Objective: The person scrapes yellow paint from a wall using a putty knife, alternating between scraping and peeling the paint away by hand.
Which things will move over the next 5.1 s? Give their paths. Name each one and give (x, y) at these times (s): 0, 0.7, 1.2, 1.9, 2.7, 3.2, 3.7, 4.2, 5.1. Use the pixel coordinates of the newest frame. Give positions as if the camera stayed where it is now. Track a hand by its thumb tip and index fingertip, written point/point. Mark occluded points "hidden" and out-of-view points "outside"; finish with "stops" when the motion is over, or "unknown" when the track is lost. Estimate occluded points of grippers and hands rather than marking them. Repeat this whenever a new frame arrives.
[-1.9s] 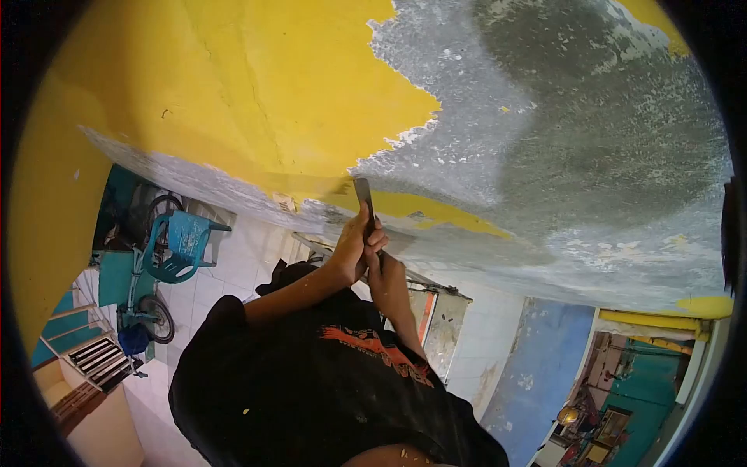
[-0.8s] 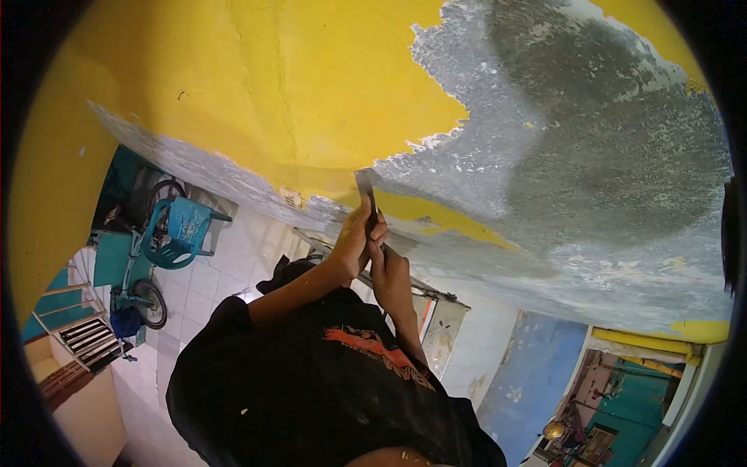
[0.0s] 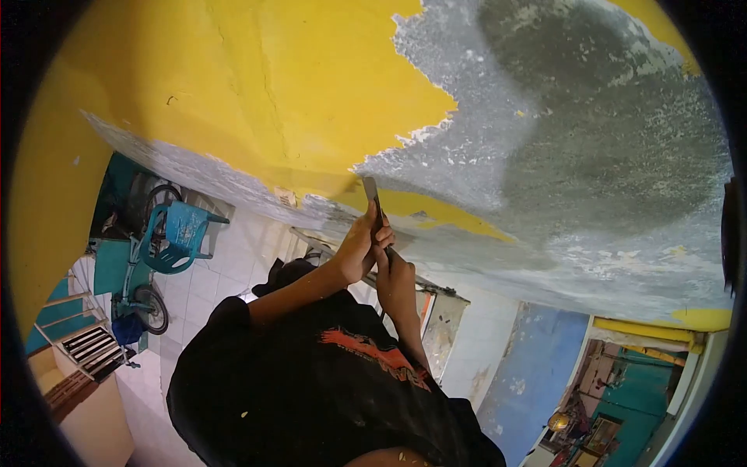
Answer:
metal putty knife with black handle: (377, 211) (384, 224) (390, 221) (339, 205) (384, 220) (372, 218) (392, 230) (358, 211) (368, 205)
left hand: (366, 204)/(383, 227) (374, 208)/(388, 234) (379, 204)/(393, 230) (327, 185)/(348, 205) (375, 207)/(390, 233) (360, 205)/(377, 226) (379, 207)/(394, 231) (356, 196)/(367, 212) (371, 185)/(384, 202)
right hand: (382, 256)/(380, 260) (389, 263)/(386, 263) (391, 257)/(390, 262) (354, 243)/(358, 246) (397, 263)/(390, 282) (397, 255)/(385, 281) (417, 258)/(399, 284) (370, 237)/(359, 263) (375, 232)/(358, 256)

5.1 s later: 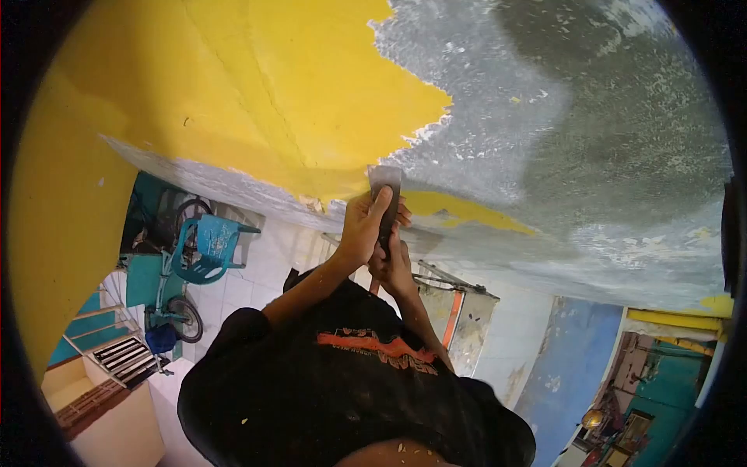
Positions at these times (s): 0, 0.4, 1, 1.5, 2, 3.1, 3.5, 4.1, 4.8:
metal putty knife with black handle: (386, 207) (384, 207) (388, 215) (390, 208) (379, 209) (386, 223) (414, 178) (412, 208) (392, 211)
left hand: (386, 187)/(401, 203) (383, 189)/(398, 206) (389, 200)/(400, 214) (389, 193)/(403, 211) (379, 196)/(392, 217) (389, 203)/(402, 226) (416, 161)/(430, 187) (406, 194)/(427, 210) (391, 195)/(405, 212)
right hand: (396, 234)/(381, 258) (392, 232)/(380, 259) (391, 244)/(377, 266) (396, 241)/(386, 268) (385, 242)/(373, 266) (394, 250)/(385, 276) (422, 218)/(397, 241) (426, 248)/(412, 280) (394, 241)/(375, 263)

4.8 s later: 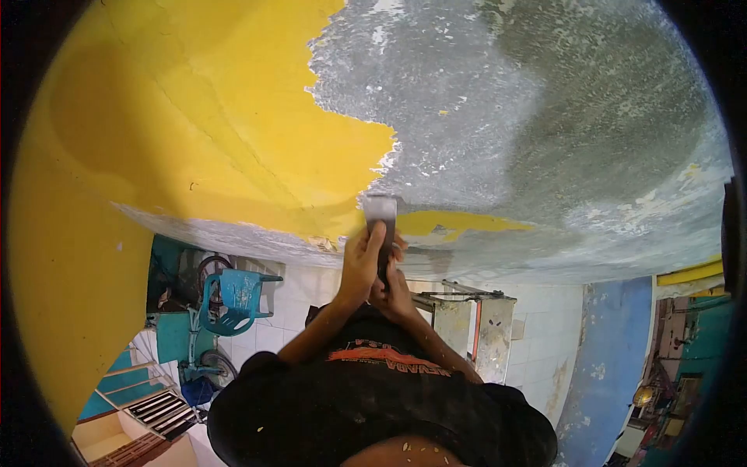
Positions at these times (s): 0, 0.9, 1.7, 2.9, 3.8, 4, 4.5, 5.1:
metal putty knife with black handle: (384, 235) (390, 227) (384, 242) (382, 238) (387, 201) (387, 228) (389, 241) (382, 245)
left hand: (377, 221)/(395, 233) (386, 209)/(404, 227) (381, 224)/(396, 240) (381, 224)/(395, 245) (381, 193)/(401, 205) (384, 219)/(400, 232) (386, 222)/(399, 237) (383, 230)/(393, 240)
right hand: (392, 262)/(380, 286) (406, 259)/(390, 290) (391, 274)/(382, 284) (388, 270)/(376, 296) (405, 238)/(387, 269) (398, 262)/(386, 291) (399, 268)/(385, 294) (392, 267)/(379, 288)

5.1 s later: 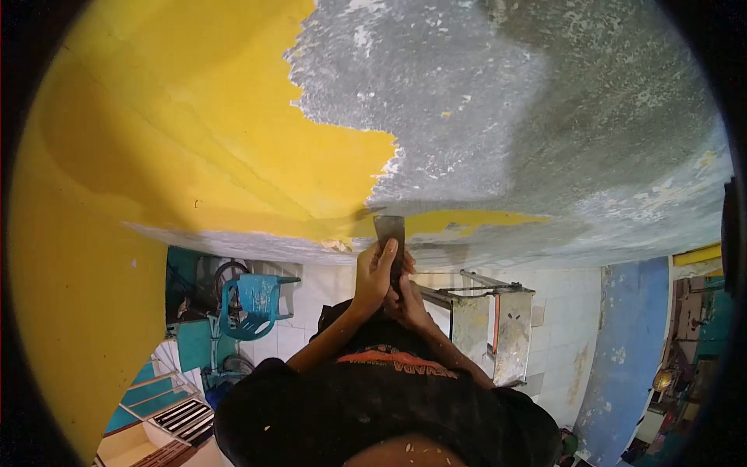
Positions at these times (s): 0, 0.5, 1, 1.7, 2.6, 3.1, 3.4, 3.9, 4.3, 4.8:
metal putty knife with black handle: (394, 249) (386, 240) (388, 255) (394, 254) (383, 241) (382, 239) (387, 255) (389, 232) (399, 254) (393, 236)
left hand: (394, 235)/(405, 244) (388, 228)/(400, 239) (388, 243)/(400, 256) (392, 239)/(404, 253) (384, 228)/(394, 248) (384, 223)/(395, 239) (383, 229)/(394, 247) (388, 212)/(399, 233) (393, 232)/(408, 249) (392, 225)/(406, 245)
right hand: (406, 270)/(394, 292) (401, 265)/(383, 281) (402, 274)/(391, 292) (401, 274)/(392, 297) (394, 267)/(382, 290) (390, 264)/(381, 288) (391, 283)/(379, 292) (400, 253)/(383, 278) (409, 272)/(387, 280) (407, 268)/(387, 286)

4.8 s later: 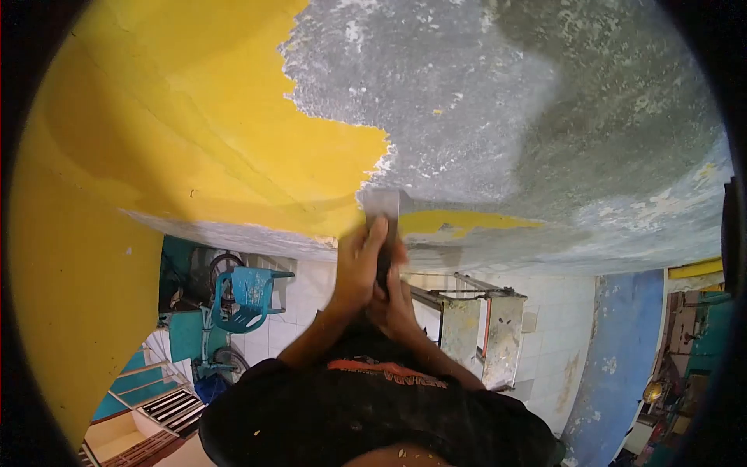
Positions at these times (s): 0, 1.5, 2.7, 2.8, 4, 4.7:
metal putty knife with black handle: (384, 233) (382, 227) (398, 215) (396, 222) (392, 225) (376, 217)
left hand: (382, 222)/(397, 243) (378, 207)/(399, 221) (398, 193)/(419, 205) (395, 194)/(418, 206) (393, 201)/(416, 215) (371, 197)/(396, 212)
right hand: (397, 266)/(376, 284) (399, 258)/(383, 292) (419, 248)/(401, 288) (420, 251)/(400, 290) (416, 264)/(395, 306) (397, 249)/(372, 284)

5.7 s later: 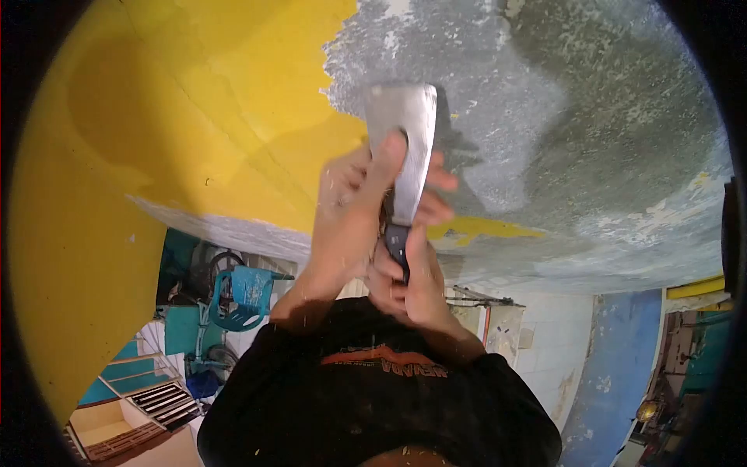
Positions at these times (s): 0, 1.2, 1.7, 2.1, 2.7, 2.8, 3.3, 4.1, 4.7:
metal putty knife with black handle: (402, 173) (409, 236) (411, 224) (428, 226) (376, 166) (370, 175) (387, 250) (387, 241) (387, 201)
left hand: (393, 142)/(424, 167) (396, 203)/(430, 221) (406, 192)/(435, 204) (424, 203)/(460, 223) (357, 152)/(407, 152) (346, 161)/(397, 162) (385, 240)/(396, 257) (385, 224)/(394, 242) (379, 199)/(396, 219)
right hand: (418, 227)/(394, 279) (428, 269)/(411, 308) (438, 247)/(412, 293) (458, 263)/(433, 307) (424, 208)/(428, 261) (406, 217)/(414, 269) (394, 271)/(377, 271) (389, 246)/(377, 241) (393, 239)/(396, 211)

